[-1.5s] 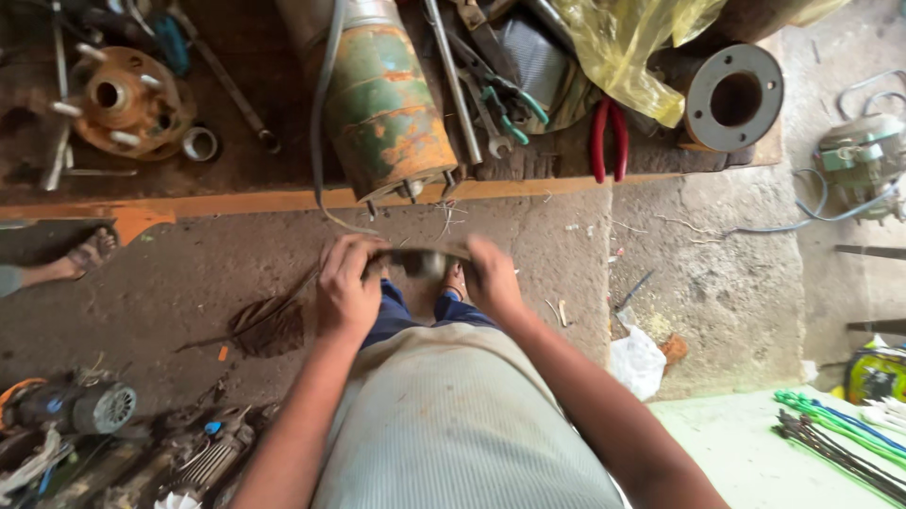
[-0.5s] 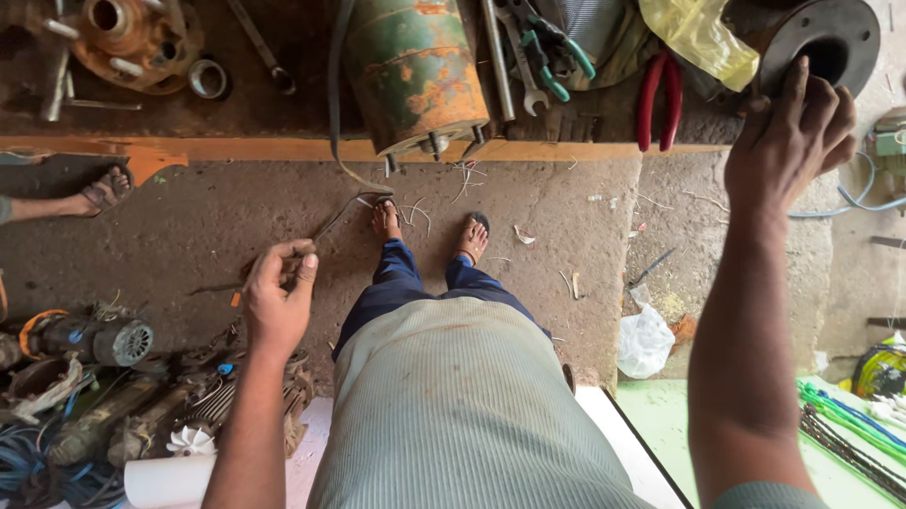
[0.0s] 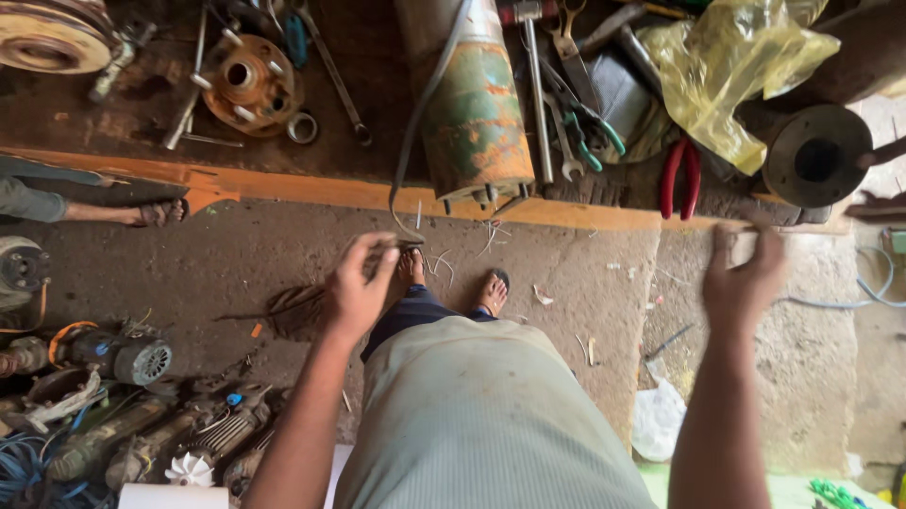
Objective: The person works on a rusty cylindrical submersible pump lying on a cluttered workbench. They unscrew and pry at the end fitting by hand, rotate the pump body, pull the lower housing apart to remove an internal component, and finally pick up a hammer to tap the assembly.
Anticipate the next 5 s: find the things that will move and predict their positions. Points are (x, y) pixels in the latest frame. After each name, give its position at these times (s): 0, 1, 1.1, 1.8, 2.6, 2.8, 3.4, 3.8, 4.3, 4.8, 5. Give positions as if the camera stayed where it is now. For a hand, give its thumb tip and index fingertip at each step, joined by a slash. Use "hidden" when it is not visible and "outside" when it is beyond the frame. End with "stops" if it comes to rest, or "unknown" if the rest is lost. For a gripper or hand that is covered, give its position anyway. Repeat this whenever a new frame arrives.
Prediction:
rusty cylindrical submersible pump: (460, 71) outside outside outside (444, 4) outside (411, 12) (404, 13) (402, 16) (414, 6) (398, 33)
rusty green pump end housing: (480, 165) (482, 172) (484, 167) (482, 168) (483, 168) (486, 167) (458, 182) (450, 192) (447, 187) (440, 181) (436, 177)
left hand: (393, 252)/(388, 240) outside outside unknown
right hand: (720, 230)/(738, 215) (464, 225)/(542, 169) (453, 220)/(543, 165) (427, 207)/(539, 163) (424, 209)/(540, 160) (425, 202)/(542, 161) (411, 207)/(485, 174) (428, 221)/(463, 193) (384, 229)/(460, 182) (437, 234)/(508, 184) (480, 225)/(518, 187)

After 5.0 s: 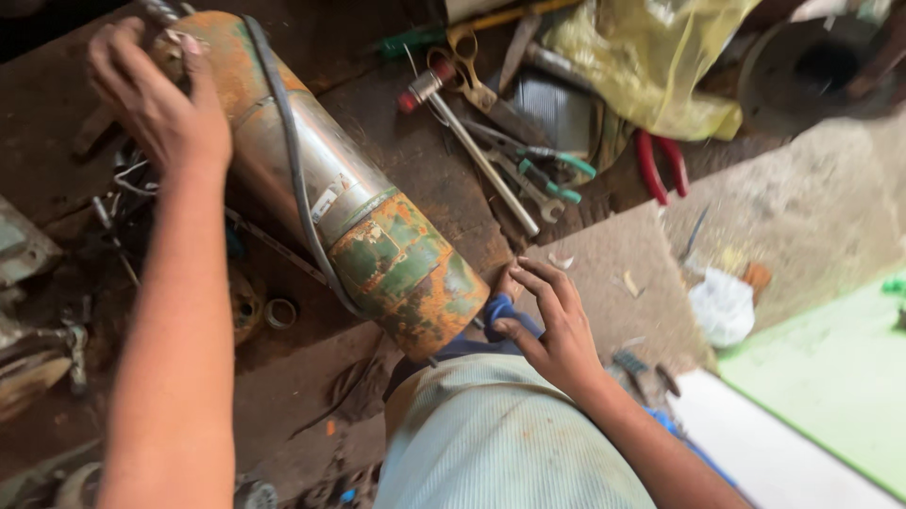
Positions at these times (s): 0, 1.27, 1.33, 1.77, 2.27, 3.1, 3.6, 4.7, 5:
rusty cylindrical submersible pump: (314, 177) (315, 198) stops
grey pump power cable: (294, 163) (325, 153) (331, 156) (362, 129) (377, 140) (491, 42) outside outside outside
steel-handled cross-peen hammer: hidden (551, 61) (554, 59) (558, 58) (564, 56) (568, 82) stops
left hand: (197, 51)/(141, 17) (400, 327)/(427, 295) (400, 324)/(424, 292) (383, 296)/(396, 290) (405, 321)/(390, 313) unknown
right hand: (499, 324)/(514, 271) (561, 79)/(575, 51) (561, 76)/(575, 50) (566, 68)/(579, 42) (574, 68)/(594, 41) (566, 328)/(565, 305) (635, 309)/(649, 275) (509, 180)/outside (408, 284)/(418, 193)

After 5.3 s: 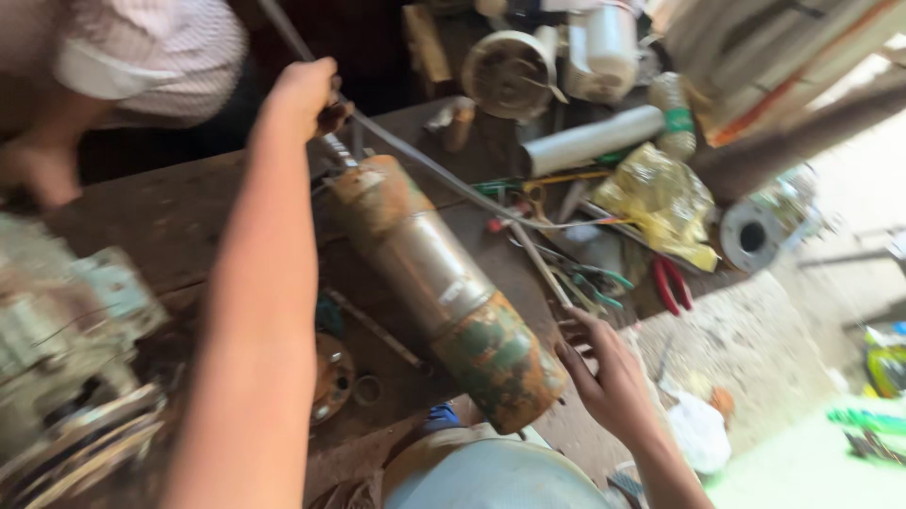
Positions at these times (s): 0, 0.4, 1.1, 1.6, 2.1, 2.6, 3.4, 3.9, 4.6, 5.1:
grey pump power cable: (425, 167) (453, 188) (425, 171) hidden hidden hidden hidden hidden hidden hidden
steel-handled cross-peen hammer: (612, 219) (612, 219) (598, 216) (641, 320) (609, 372) (631, 365) (667, 339) (761, 329) (712, 311) (743, 321)
left hand: (337, 53)/(343, 76) (375, 96)/(378, 107) (436, 417)/(428, 406) (478, 395)/(468, 376) (490, 395)/(475, 363) (495, 390)/(484, 375) (496, 394)/(485, 377) (500, 393)/(489, 384) (497, 396)/(482, 380) (502, 396)/(489, 388)
right hand: (564, 346)/(570, 308) (609, 282)/(616, 264) (631, 241)/(627, 224) (664, 347)/(645, 334) (635, 389)/(620, 372) (661, 395)/(640, 391) (681, 397)/(671, 399) (702, 393)/(686, 393) (716, 375)/(697, 394) (686, 389)/(678, 389)

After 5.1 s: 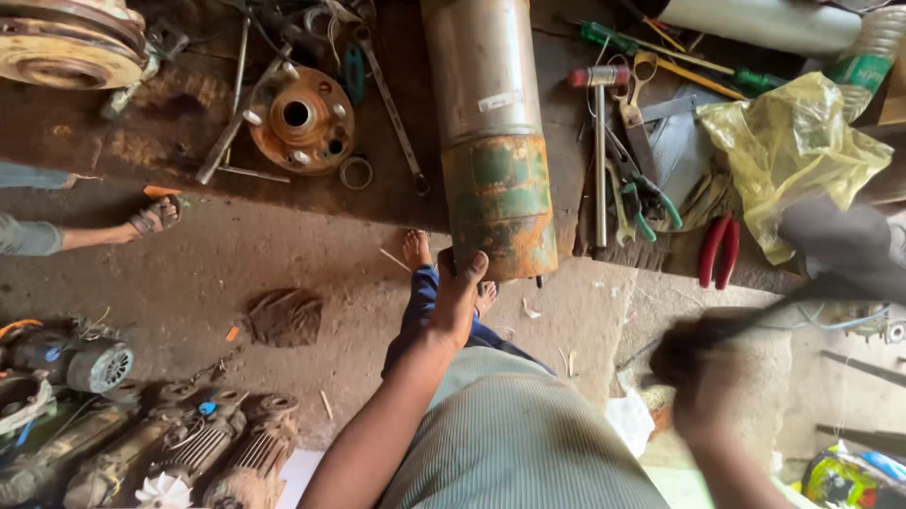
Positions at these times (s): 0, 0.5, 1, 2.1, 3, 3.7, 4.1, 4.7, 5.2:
steel-handled cross-peen hammer: (786, 304) (594, 311) (634, 319) (599, 313) (711, 303) (649, 323) (627, 321) (739, 316) (616, 319)
left hand: (482, 259)/(473, 254) (478, 256)/(470, 248) (475, 258)/(466, 253) (478, 265)/(452, 240) (478, 271)/(463, 248) stops
right hand: (667, 346)/(657, 345) (630, 347)/(632, 348) (664, 359)/(660, 372) (631, 352)/(635, 347) (647, 383)/(652, 370) (663, 369)/(655, 363) (653, 362)/(650, 367) (650, 342)/(658, 352) (642, 355)/(639, 359)

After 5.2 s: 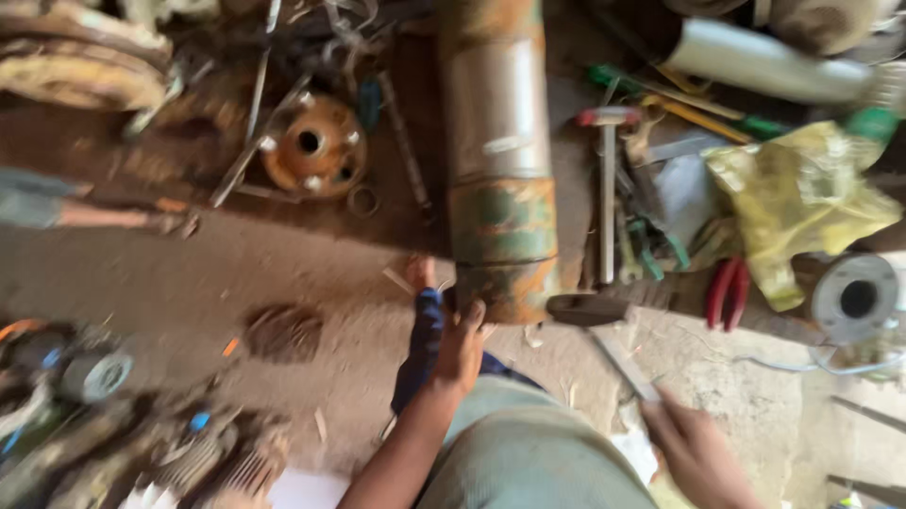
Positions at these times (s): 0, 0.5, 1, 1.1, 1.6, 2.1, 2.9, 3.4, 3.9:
rusty green pump end housing: (507, 293) (503, 289) (496, 279) (496, 281) (499, 297) (503, 323) (508, 340) (507, 352) (505, 352)
steel-handled cross-peen hammer: (619, 361) (656, 247) (645, 218) stops
left hand: (476, 302)/(466, 278) (469, 298)/(462, 267) (467, 282)/(459, 258) (473, 280)/(464, 253) (484, 294)/(474, 261) (451, 284)/(464, 266) (449, 281)/(478, 275) (456, 294)/(482, 283) (463, 295)/(494, 286)
right hand: (645, 400)/(641, 403) (661, 294)/(674, 286) (563, 271)/(547, 266) (538, 274)/(522, 259) (520, 290)/(524, 265) (525, 321)/(536, 284) (568, 309)/(537, 291) (563, 292)/(522, 290) (543, 301)/(519, 281)

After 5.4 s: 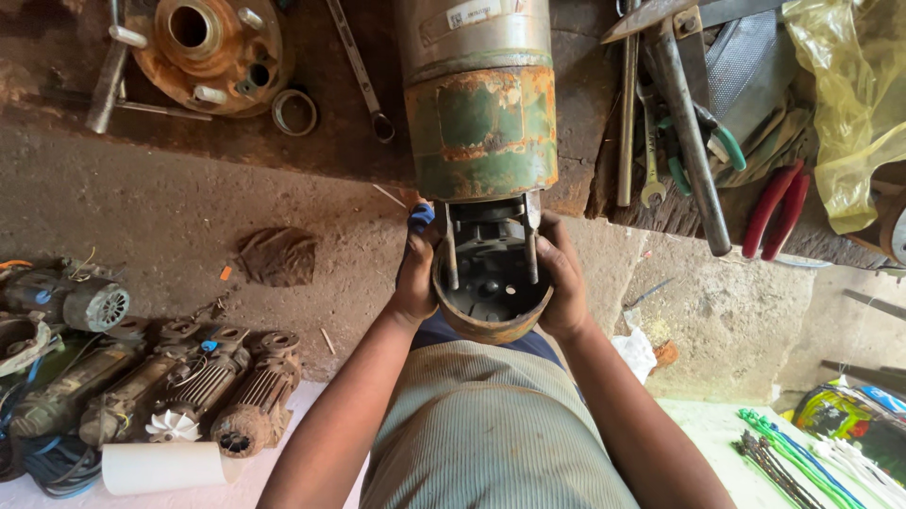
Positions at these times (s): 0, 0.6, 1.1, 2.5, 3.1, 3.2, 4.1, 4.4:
rusty green pump end housing: (491, 294) (496, 296) (525, 285) (763, 77) (792, 79) stops
left hand: (410, 237)/(468, 204) (406, 212)/(471, 189) (409, 195)/(459, 171) (433, 187)/(494, 181) (424, 185)/(482, 180) (426, 186)/(482, 179) (424, 202)/(475, 189) (427, 211)/(477, 198)
right hand: (542, 242)/(522, 213) (537, 274)/(510, 224) (561, 268)/(531, 228) (802, 114)/(829, 83) (535, 200)/(538, 162) (532, 191)/(538, 166) (577, 206)/(578, 191) (581, 201)/(580, 179)

